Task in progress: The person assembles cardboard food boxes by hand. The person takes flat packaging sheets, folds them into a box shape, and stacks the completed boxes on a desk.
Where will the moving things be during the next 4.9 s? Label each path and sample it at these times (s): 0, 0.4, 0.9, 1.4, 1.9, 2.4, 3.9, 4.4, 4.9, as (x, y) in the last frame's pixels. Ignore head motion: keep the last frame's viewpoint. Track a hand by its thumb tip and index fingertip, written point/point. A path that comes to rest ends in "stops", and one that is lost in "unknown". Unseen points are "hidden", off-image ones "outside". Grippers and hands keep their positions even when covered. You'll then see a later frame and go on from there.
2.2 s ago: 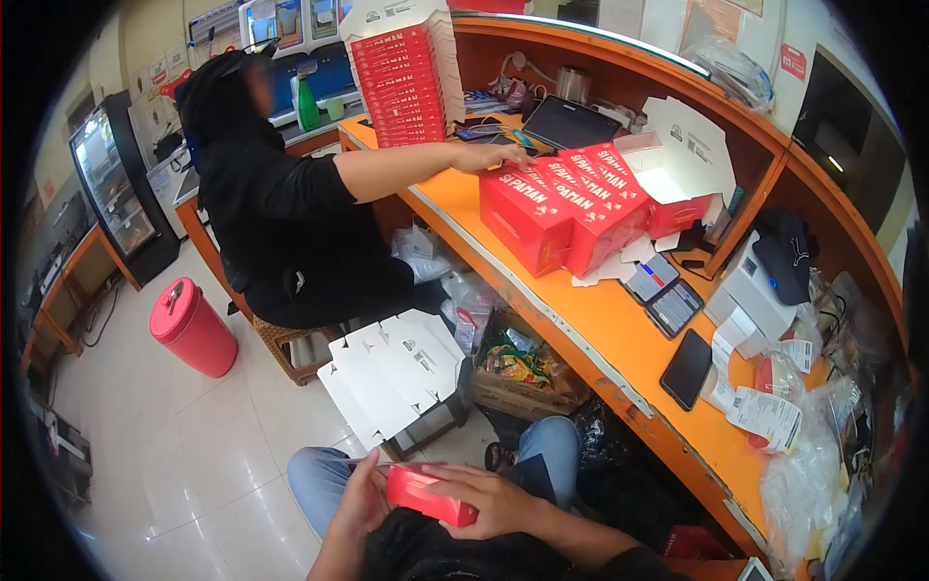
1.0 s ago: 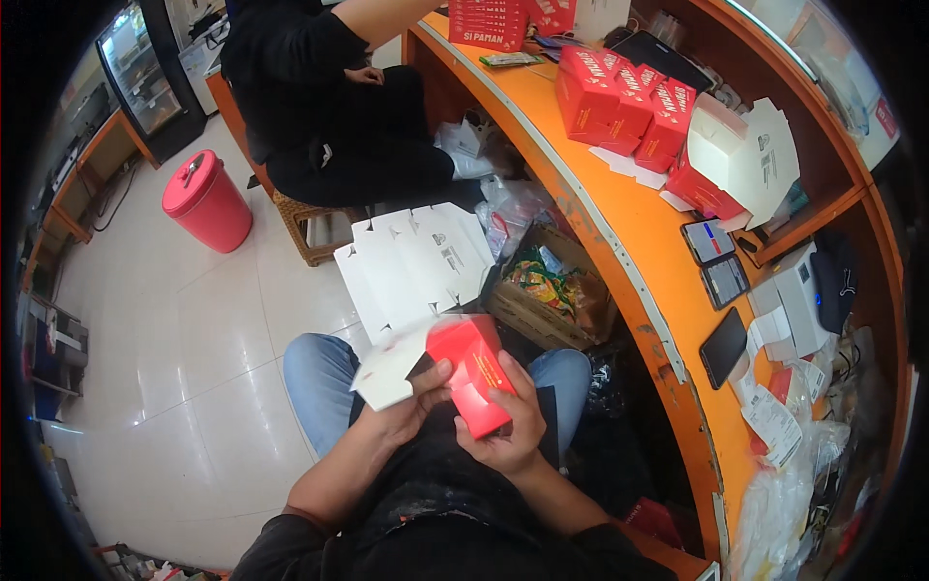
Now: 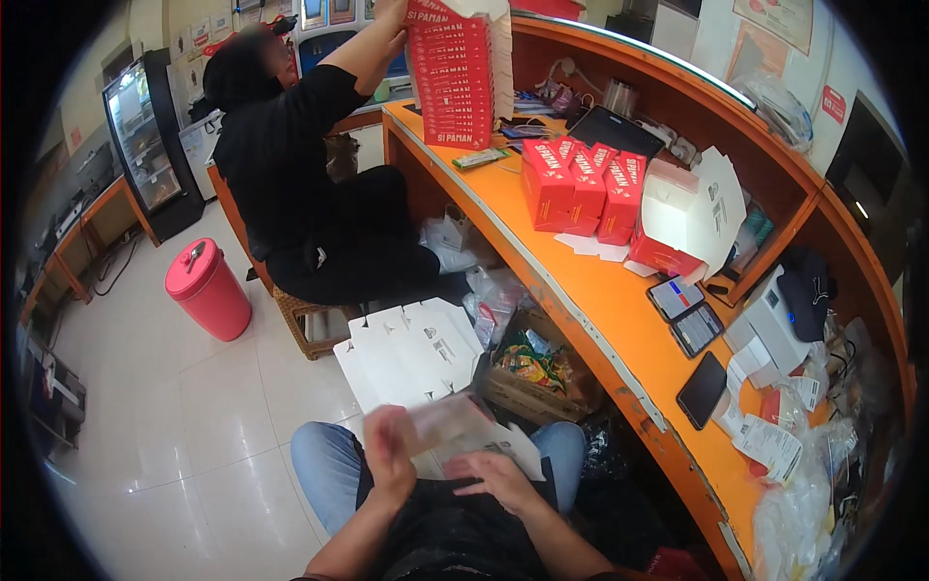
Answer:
red and white cardboard food box: (457, 433) (494, 443) (495, 453) (482, 453) (497, 430) (460, 395) (619, 157) stops
red and white cardboard food box: (409, 356) (409, 356) (409, 356) (409, 356) (409, 356) (409, 356) (409, 356) (409, 356) (447, 341)
left hand: (408, 433)/(397, 409) (454, 474)/(443, 448) (462, 510)/(462, 467) (468, 489)/(468, 449) (455, 465)/(463, 441) (437, 447)/(454, 429) (399, 410)/(372, 396) (376, 406)/(362, 397) (364, 393)/(364, 393)
right hand: (466, 461)/(453, 456) (471, 458)/(470, 435) (482, 463)/(493, 432) (478, 479)/(486, 438) (532, 434)/(522, 437) (529, 427)/(515, 434) (587, 230)/(604, 200) (573, 393)/(583, 366) (560, 433)/(577, 413)

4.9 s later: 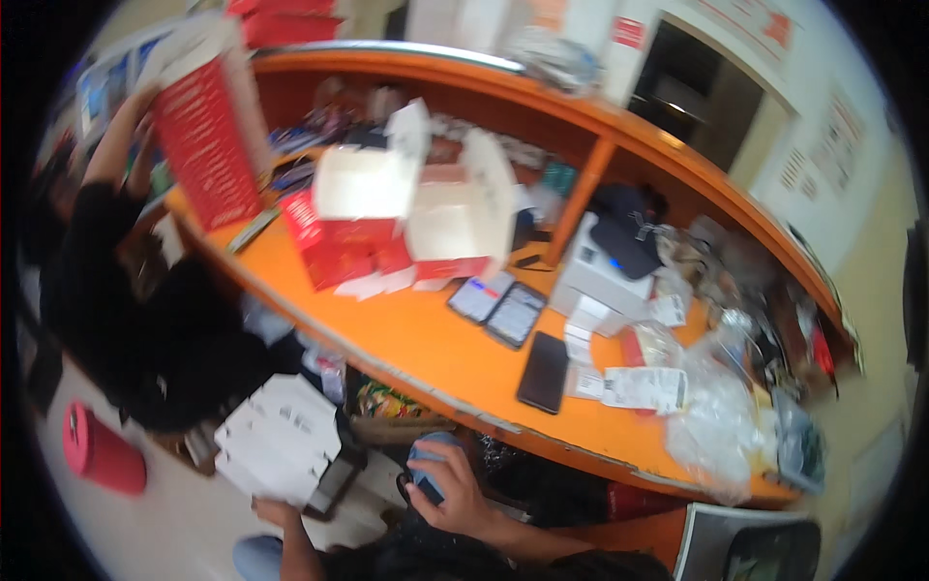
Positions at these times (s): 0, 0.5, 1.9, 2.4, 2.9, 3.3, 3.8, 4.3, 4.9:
red and white cardboard food box: (279, 440) (276, 464) outside (308, 566) (242, 533) (251, 545) (257, 511) (256, 508) (238, 560)
left hand: (259, 492)/(260, 491) (296, 452)/(280, 440) (310, 518)/(299, 500) (296, 522)/(294, 505) (280, 507)/(310, 503) (252, 510)/(287, 499) (271, 497)/(262, 478) (285, 484)/(286, 460) (312, 502)/(320, 507)
right hand: (417, 482)/(422, 460) (402, 484)/(405, 465) (331, 537)/(301, 499) (342, 546)/(319, 527) (347, 541)/(320, 528) (351, 538)/(317, 491) (338, 511)/(323, 478) (333, 541)/(312, 482) (354, 549)/(290, 486)

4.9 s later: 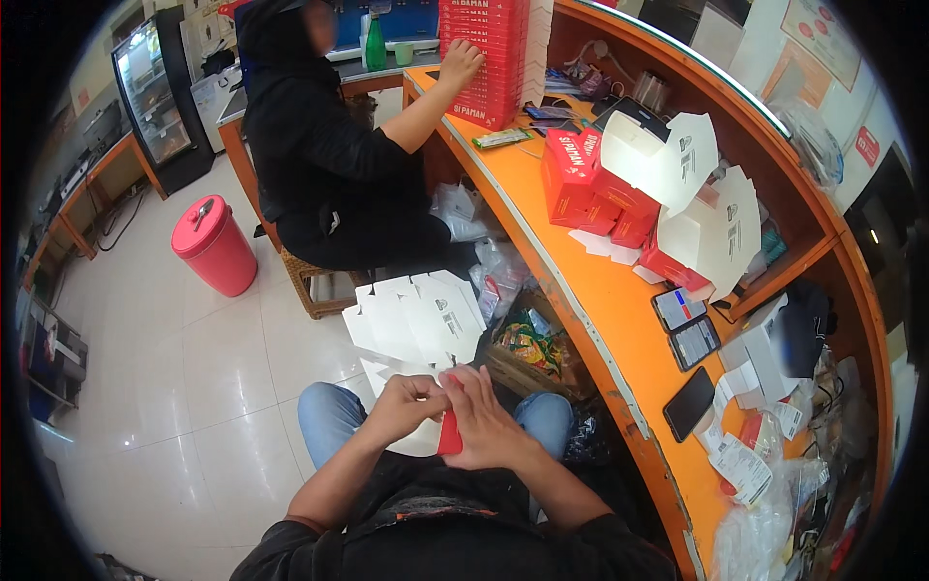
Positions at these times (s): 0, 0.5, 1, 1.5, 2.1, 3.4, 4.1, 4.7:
red and white cardboard food box: (433, 418) (450, 354) (460, 372) (523, 400) (490, 386) (479, 395) (465, 367) (662, 140)
left hand: (448, 395)/(450, 403) (412, 370)/(372, 341) (419, 382)/(408, 355) (435, 399)/(444, 356) (463, 453)/(460, 402) (456, 413)/(453, 386) (438, 369)/(433, 353) (401, 351)/(373, 352)
right hand: (447, 454)/(446, 373) (456, 419)/(492, 370) (464, 426)/(457, 383) (510, 396)/(521, 366) (498, 392)/(499, 359) (495, 396)/(503, 408) (463, 396)/(472, 390) (625, 185)/(633, 181)

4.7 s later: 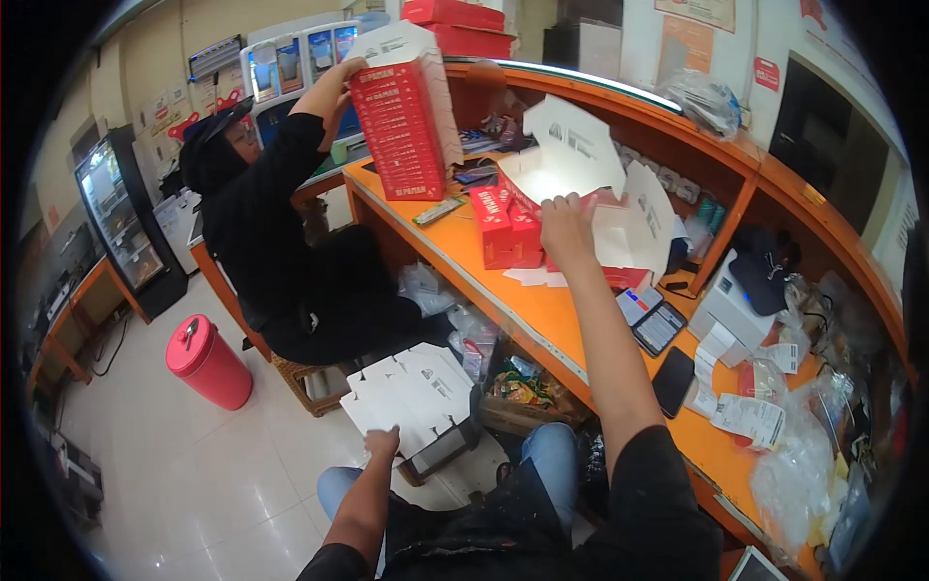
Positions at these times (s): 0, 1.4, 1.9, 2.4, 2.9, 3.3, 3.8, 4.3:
red and white cardboard food box: (409, 397) (392, 396) (427, 432) (437, 456) (445, 460) (439, 462) (452, 463) (451, 449)
left hand: (399, 426)/(374, 434) (454, 447)/(471, 455) (384, 416)/(421, 411) (447, 457)/(448, 443) (436, 455)/(439, 440) (431, 463)/(439, 448) (368, 420)/(421, 433) (407, 444)/(407, 438)
right hand: (539, 218)/(546, 212) (440, 446)/(444, 429) (469, 457)/(454, 438) (459, 462)/(457, 426) (465, 485)/(447, 460) (454, 488)/(436, 460) (466, 483)/(457, 450) (454, 476)/(457, 450)

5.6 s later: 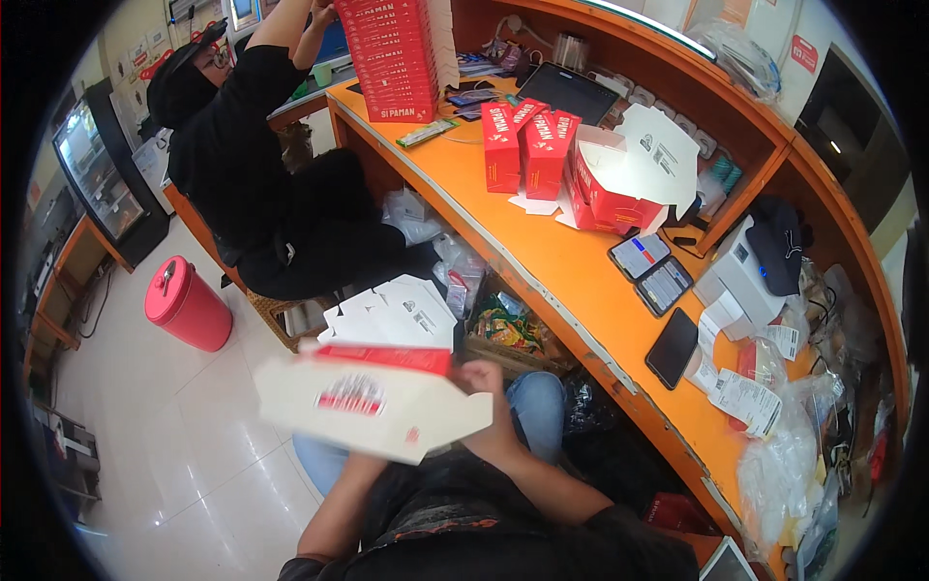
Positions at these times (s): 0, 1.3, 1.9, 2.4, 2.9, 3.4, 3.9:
red and white cardboard food box: (377, 392) (467, 403) (458, 400) (445, 394) (429, 362) (656, 99) (619, 162)
left hand: (392, 408)/(370, 375) (431, 459)/(427, 423) (435, 436)/(424, 396) (429, 425)/(426, 396) (365, 373)/(373, 366) (399, 393)/(390, 386) (403, 401)/(392, 372)
right hand: (436, 412)/(462, 370) (459, 415)/(455, 382) (453, 431)/(437, 406) (469, 401)/(470, 416) (448, 428)/(457, 416) (611, 163)/(614, 164) (610, 224)/(628, 204)

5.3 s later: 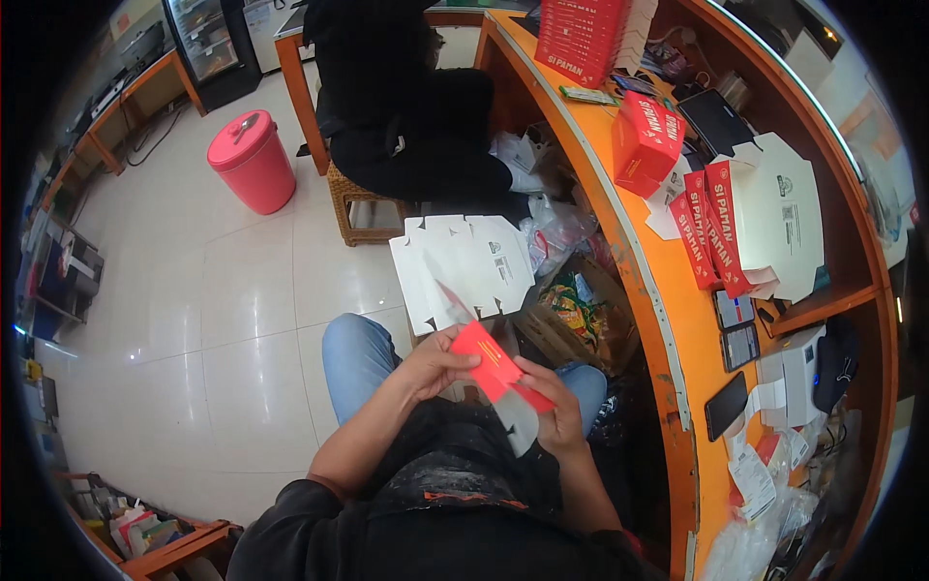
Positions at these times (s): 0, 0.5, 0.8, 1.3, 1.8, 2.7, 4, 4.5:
red and white cardboard food box: (486, 363) (540, 386) (563, 395) (580, 408) (605, 383) (575, 324) (713, 441) (693, 431)
left hand: (480, 357)/(490, 338) (507, 372)/(514, 358) (503, 379)/(509, 360) (466, 343)/(488, 348) (478, 343)/(472, 318) (455, 321)/(413, 300) (510, 411)/(513, 367) (508, 402)/(511, 370)
right hand: (524, 398)/(522, 370) (527, 424)/(532, 395) (510, 427)/(504, 400) (517, 419)/(530, 374) (516, 408)/(541, 380) (544, 364)/(587, 330) (537, 378)/(548, 345) (560, 365)/(542, 345)

